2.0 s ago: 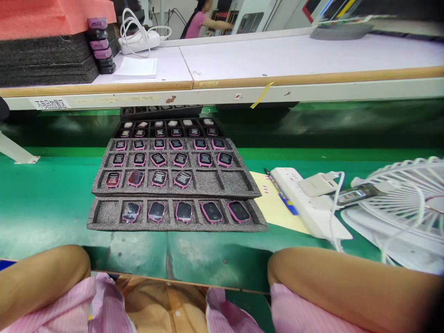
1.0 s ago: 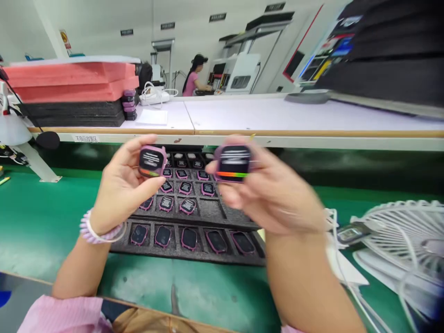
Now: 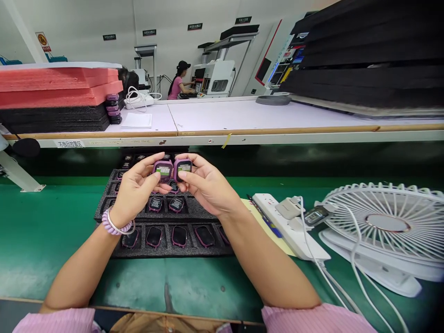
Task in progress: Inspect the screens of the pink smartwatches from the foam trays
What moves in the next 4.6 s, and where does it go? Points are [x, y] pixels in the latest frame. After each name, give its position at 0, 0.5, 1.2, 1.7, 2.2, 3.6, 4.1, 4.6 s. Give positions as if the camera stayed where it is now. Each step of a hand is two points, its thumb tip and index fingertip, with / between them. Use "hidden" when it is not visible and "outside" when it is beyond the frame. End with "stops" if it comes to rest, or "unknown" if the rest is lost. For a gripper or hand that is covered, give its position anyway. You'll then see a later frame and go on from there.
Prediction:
pink smartwatch: [163, 171] [162, 170] [156, 124] [154, 111] [152, 135] hidden hidden hidden
pink smartwatch: [183, 169] [182, 169] [180, 122] [183, 109] [177, 135] [281, 138] [254, 167] [233, 188]
left hand: [165, 173]/[164, 153] [161, 177]/[163, 154] [165, 138]/[155, 102] [169, 126]/[155, 87] [170, 147]/[153, 115] unknown
right hand: [176, 176]/[177, 159] [176, 177]/[175, 159] [186, 107]/[177, 107] [183, 128]/[176, 93] [180, 153]/[171, 120] [254, 120]/[217, 127] unknown

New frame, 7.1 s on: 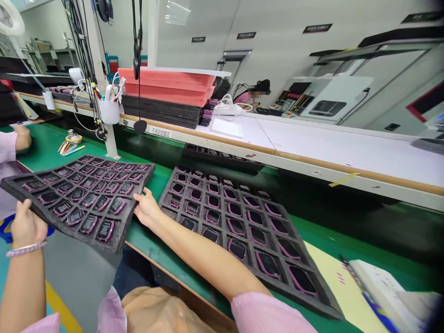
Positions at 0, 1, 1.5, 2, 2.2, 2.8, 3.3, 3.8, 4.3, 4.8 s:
gray foam tray of smartwatches: [85, 192] [157, 149] stops
gray foam tray of smartwatches: [225, 227] [225, 227] [220, 250] [207, 248] stops
pink smartwatch: hidden [179, 180] [179, 180] [179, 180] [186, 178] [211, 170] [265, 148] [242, 135] [239, 146] [242, 143]
pink smartwatch: hidden [194, 187] [194, 187] [194, 187] [194, 187] [229, 186] [288, 161] [271, 145] [268, 160] [281, 154]
left hand: [51, 199]/[45, 194] [146, 196]/[144, 191] [146, 222]/[143, 216] [181, 183]/[176, 179] [180, 183]/[176, 178] [213, 176]/[213, 175] [265, 156]/[257, 148] [245, 146]/[239, 134] [239, 156]/[236, 141] [243, 153]/[238, 139]
right hand: [129, 197]/[139, 189] [289, 220]/[289, 214] [310, 285]/[303, 290] [198, 189]/[200, 189] [190, 189]/[195, 187] [221, 180]/[225, 182] [305, 161]/[280, 150] [279, 143]/[265, 134] [273, 156]/[252, 147] [291, 153]/[271, 141]

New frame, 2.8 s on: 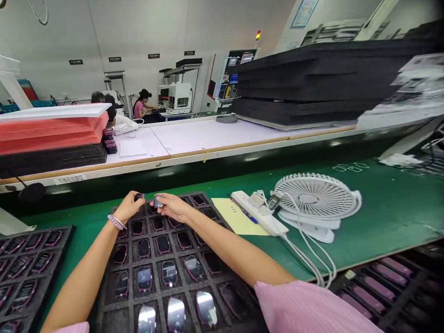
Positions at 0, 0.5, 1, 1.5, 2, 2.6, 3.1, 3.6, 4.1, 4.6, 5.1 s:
pink smartwatch: [139, 197] [159, 173] [137, 177] [140, 185] [140, 184] [147, 184] [148, 183] [148, 183] [146, 184] [152, 179] [159, 180]
pink smartwatch: [158, 202] [175, 176] [160, 172] [164, 184] [167, 180] [167, 182] [168, 181] [168, 181] [166, 183] [169, 178] [170, 177]
left hand: [144, 199]/[143, 197] [163, 176]/[157, 169] [146, 179]/[137, 169] [147, 187]/[139, 175] [147, 185]/[139, 174] [154, 186]/[145, 175] [158, 184]/[146, 175] [157, 185]/[146, 175] [156, 185]/[147, 175] [153, 178]/[143, 169] [159, 184]/[152, 171]
right hand: [150, 200]/[154, 199] [181, 175]/[168, 168] [163, 171]/[153, 165] [164, 182]/[151, 177] [171, 180]/[158, 171] [174, 180]/[158, 172] [173, 181]/[158, 172] [171, 183]/[158, 172] [170, 182]/[157, 173] [172, 173]/[163, 170] [172, 181]/[164, 169]

